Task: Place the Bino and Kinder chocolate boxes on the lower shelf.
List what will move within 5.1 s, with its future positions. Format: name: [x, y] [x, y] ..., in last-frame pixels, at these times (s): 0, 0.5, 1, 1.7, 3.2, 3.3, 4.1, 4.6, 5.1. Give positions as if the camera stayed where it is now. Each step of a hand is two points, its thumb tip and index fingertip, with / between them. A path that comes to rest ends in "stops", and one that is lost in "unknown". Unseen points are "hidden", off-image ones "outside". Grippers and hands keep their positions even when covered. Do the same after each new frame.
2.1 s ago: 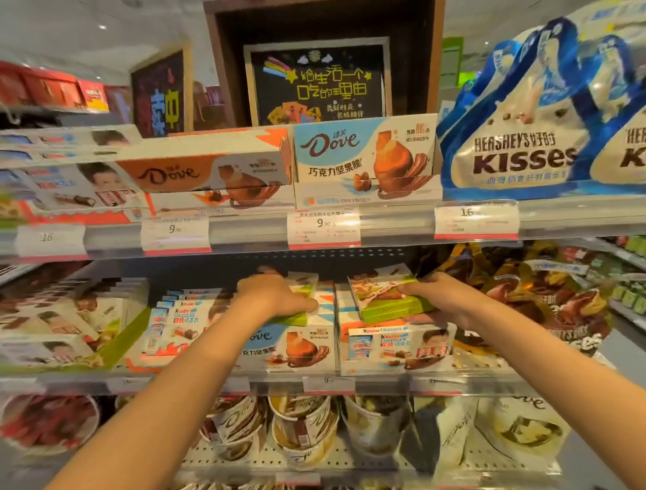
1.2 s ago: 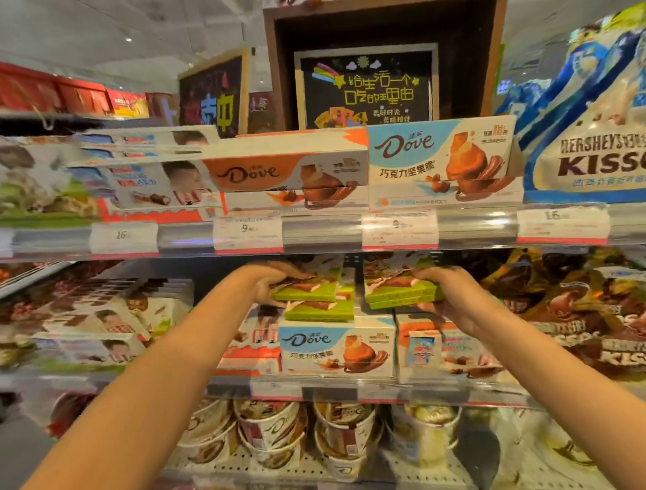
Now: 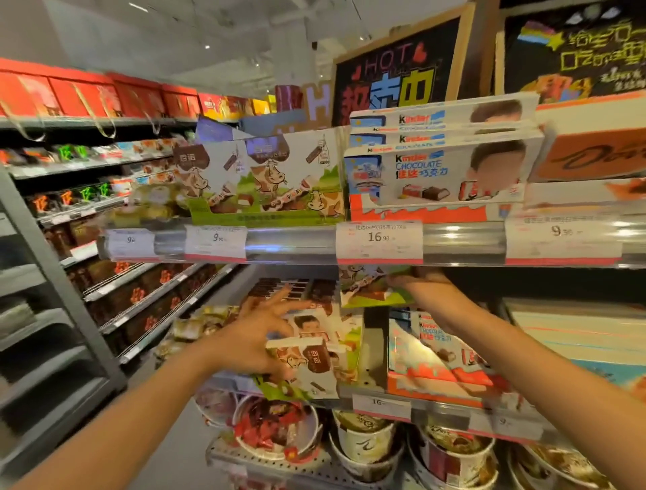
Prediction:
bunch of green-and-white Bino chocolate boxes: [301, 368] [304, 369] [280, 365] [279, 366] [285, 325] [275, 314] [240, 293] [263, 304] [322, 322]
stack of green-and-white Bino chocolate boxes: [373, 283] [327, 293] [293, 299] [282, 292] hidden hidden [269, 314] stops
white-and-red Kinder chocolate box: [298, 323] [298, 323] [298, 323] [298, 323] [378, 289] [389, 298] [361, 415] [395, 365] [427, 359]
white-and-red Kinder chocolate box: [307, 359] [307, 359] [307, 359] [307, 359] [307, 359] [307, 359] [285, 351] [334, 308] [371, 285]
left hand: [293, 375]/[294, 360] [292, 379]/[296, 357] [272, 381]/[272, 364] [273, 375]/[279, 360] [281, 330]/[285, 312] [271, 316]/[277, 301] [231, 277]/[233, 271] [246, 293]/[265, 286] [309, 331]/[305, 305]
right hand: [381, 277]/[384, 264] [343, 306]/[358, 265] [335, 297]/[342, 281] [304, 323]/[305, 297] [412, 254]/[409, 246] [419, 254]/[417, 257] [313, 338]/[320, 324] [365, 292]/[372, 296] [417, 281]/[423, 292]

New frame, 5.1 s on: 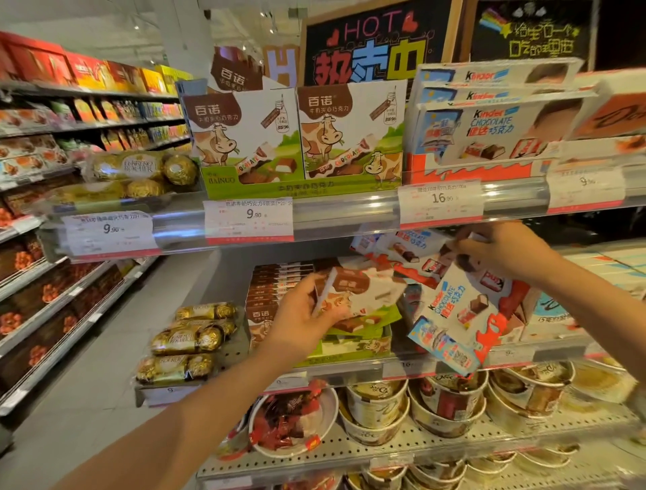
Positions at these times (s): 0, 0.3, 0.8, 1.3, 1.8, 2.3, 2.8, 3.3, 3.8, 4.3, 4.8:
bunch of green-and-white Bino chocolate boxes: [358, 297] [364, 300] [356, 296] [350, 291] [284, 272] [265, 264] [274, 269] [274, 275] [290, 295] [295, 293] [295, 293]
white-and-red Kinder chocolate box: [468, 311] [466, 320] [463, 317] [457, 318] [450, 315] [445, 314] [446, 312] [445, 312] [444, 316] [454, 325] [473, 325]
white-and-red Kinder chocolate box: [404, 253] [399, 259] [398, 258] [392, 257] [384, 257] [376, 256] [376, 258] [375, 257] [371, 258] [382, 260] [442, 255]
left hand: [345, 309]/[338, 282] [350, 302]/[351, 265] [341, 295]/[339, 269] [334, 289]/[327, 269] [271, 266]/[265, 247] [257, 271]/[250, 248] [262, 274]/[262, 257] [262, 277]/[262, 260] [310, 331]/[300, 283] [306, 345]/[312, 276] [431, 303]/[395, 296]
right hand: [447, 243]/[452, 252] [435, 249]/[441, 255] [436, 248]/[445, 257] [429, 248]/[438, 257] [424, 247]/[430, 251] [422, 246]/[426, 252] [422, 245]/[424, 251] [422, 245]/[426, 252] [417, 248]/[422, 254] [435, 246]/[438, 257] [465, 251]/[462, 266]

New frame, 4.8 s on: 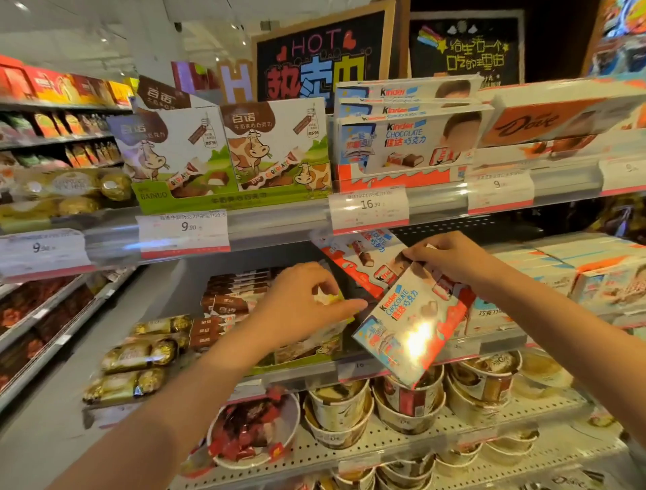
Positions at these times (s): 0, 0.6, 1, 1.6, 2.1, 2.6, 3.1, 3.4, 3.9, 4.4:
white-and-red Kinder chocolate box: [415, 321] [464, 300] [470, 281] [444, 294] [432, 311] [429, 308] [438, 309] [441, 312] [434, 308] [431, 307]
white-and-red Kinder chocolate box: [363, 258] [401, 250] [444, 229] [456, 250] [446, 239] [434, 244] [426, 240] [421, 273] [422, 271] [416, 271]
left hand: [366, 303]/[339, 299] [428, 296]/[416, 293] [426, 283]/[428, 279] [412, 297]/[416, 277] [402, 308]/[398, 292] [409, 318]/[393, 286] [412, 317]/[399, 281] [416, 313]/[398, 282] [414, 313]/[402, 280] [409, 314]/[398, 276]
right hand: [404, 252]/[403, 266] [439, 245]/[435, 252] [456, 208]/[458, 209] [456, 217]/[448, 210] [465, 213]/[448, 205] [451, 219]/[438, 207] [445, 217]/[437, 216] [420, 254]/[415, 262] [420, 266]/[424, 274] [426, 276]/[440, 287]

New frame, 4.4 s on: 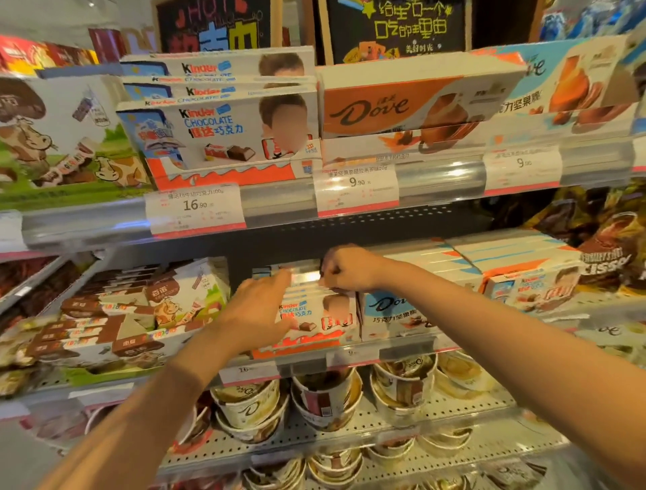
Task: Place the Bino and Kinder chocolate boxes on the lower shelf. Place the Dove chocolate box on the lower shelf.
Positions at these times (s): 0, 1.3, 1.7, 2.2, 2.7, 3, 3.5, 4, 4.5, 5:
white-and-red Kinder chocolate box: [533, 286] [531, 262] [428, 260] [337, 274] [321, 249] [285, 270] [296, 272] [298, 267] stops
left hand: [301, 319]/[293, 277] [400, 299]/[395, 266] [359, 302]/[349, 253] [279, 321]/[278, 281] [288, 330]/[287, 296] [289, 326]/[285, 291] [288, 323]/[283, 290] [387, 315]/[380, 272] [429, 296]/[419, 263] [420, 296]/[414, 263]
right hand: [320, 278]/[337, 290] [514, 254]/[511, 247] [426, 236]/[413, 230] [325, 245]/[314, 225] [333, 253]/[335, 256] [282, 264]/[269, 244] [298, 272]/[279, 257] [459, 246]/[454, 259] [522, 280]/[516, 263] [520, 282]/[501, 261]

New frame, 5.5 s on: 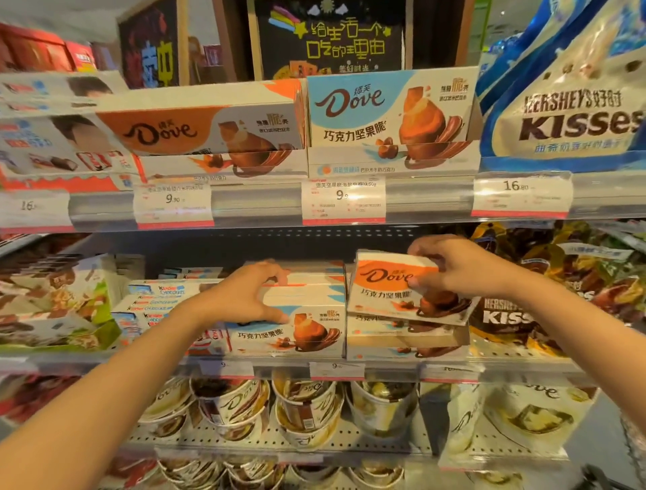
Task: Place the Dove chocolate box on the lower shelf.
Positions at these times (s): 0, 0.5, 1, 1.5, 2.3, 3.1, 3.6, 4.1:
orange-and-white Dove chocolate box: [412, 288] [400, 267] [384, 261] [329, 279] [284, 289] [279, 318] stops
pair of blue-and-white Dove chocolate boxes: [287, 325] [287, 325] [286, 305] [264, 310] [260, 325] [405, 305] [412, 308] [406, 326]
left hand: [290, 316]/[290, 285] [290, 319]/[293, 288] [283, 303]/[283, 277] [241, 323]/[251, 278] [241, 336]/[251, 295] [314, 324]/[316, 271] [306, 316]/[313, 272] [307, 317]/[313, 274]
right hand: [404, 282]/[403, 269] [403, 251]/[400, 217] [386, 236]/[383, 217] [319, 272]/[316, 250] [282, 288]/[275, 274] [429, 298]/[412, 268] [433, 299]/[416, 271] [423, 316]/[409, 281]

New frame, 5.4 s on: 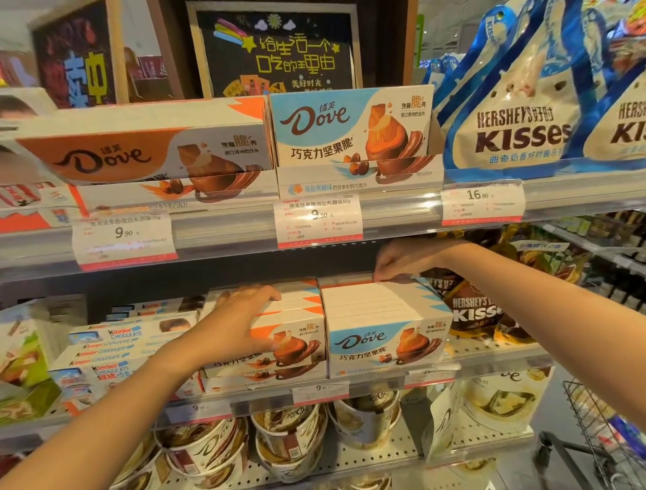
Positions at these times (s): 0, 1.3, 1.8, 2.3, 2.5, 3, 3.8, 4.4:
orange-and-white Dove chocolate box: [363, 280] [371, 268] [342, 281] [235, 324] [232, 332] [260, 355] [264, 359] [264, 359]
left hand: [284, 340]/[284, 293] [285, 337]/[285, 296] [250, 335]/[256, 304] [197, 332]/[196, 338] [190, 324]/[199, 329] [225, 355]/[231, 330] [226, 356]/[234, 314] [223, 357]/[237, 317]
right hand: [377, 280]/[373, 281] [376, 263]/[379, 245] [366, 268]/[362, 256] [247, 316]/[247, 279] [238, 324]/[240, 289] [254, 344]/[253, 314] [287, 298]/[286, 289] [287, 264]/[289, 258]

